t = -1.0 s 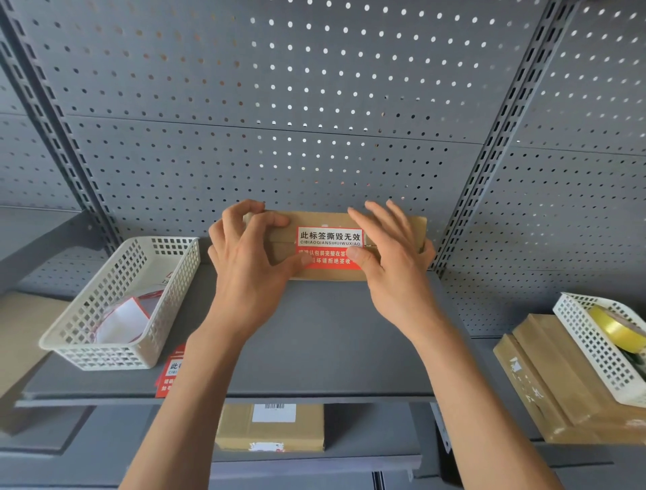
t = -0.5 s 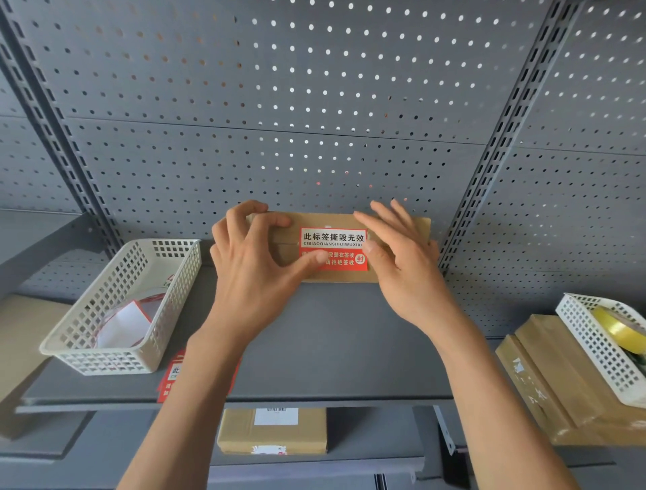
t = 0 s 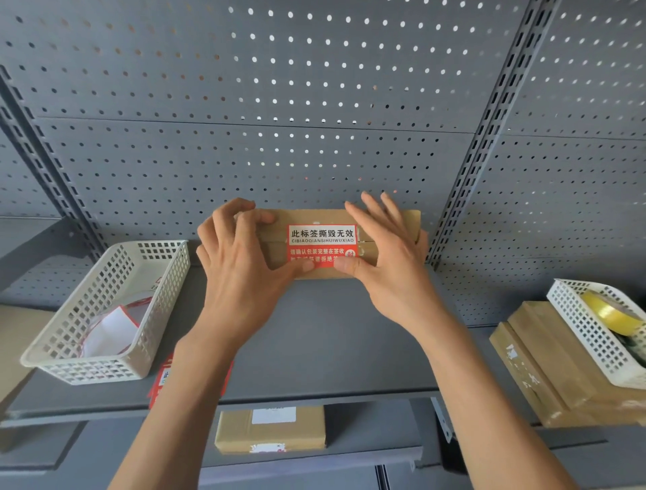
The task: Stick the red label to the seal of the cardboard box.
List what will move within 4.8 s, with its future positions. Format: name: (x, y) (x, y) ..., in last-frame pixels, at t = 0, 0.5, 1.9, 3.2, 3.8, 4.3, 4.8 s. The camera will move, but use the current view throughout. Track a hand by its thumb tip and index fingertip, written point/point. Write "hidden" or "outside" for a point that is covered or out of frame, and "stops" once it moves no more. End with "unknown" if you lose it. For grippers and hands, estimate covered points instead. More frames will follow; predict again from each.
left hand: (316, 261)/(272, 217) (296, 255)/(273, 220) (327, 255)/(271, 212) (311, 210)/(269, 215) (285, 213)/(269, 212) (298, 246)/(272, 217) (322, 263)/(269, 219)
right hand: (334, 255)/(347, 199) (363, 253)/(352, 205) (323, 248)/(351, 196) (326, 208)/(353, 210) (358, 212)/(352, 208) (354, 252)/(348, 212) (325, 265)/(344, 210)

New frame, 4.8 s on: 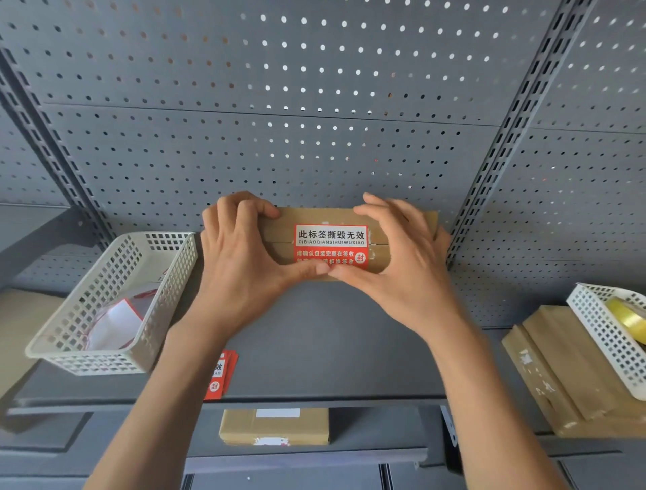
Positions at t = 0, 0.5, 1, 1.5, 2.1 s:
cardboard box with red and white label: (331, 245) (331, 246) (330, 248) (331, 251) (331, 267)
left hand: (330, 265)/(275, 215) (310, 262)/(278, 213) (323, 235)/(275, 219) (293, 238)/(277, 219) (298, 290)/(274, 237)
right hand: (333, 266)/(355, 208) (359, 264)/(357, 209) (331, 233)/(350, 208) (367, 239)/(356, 204) (354, 286)/(354, 225)

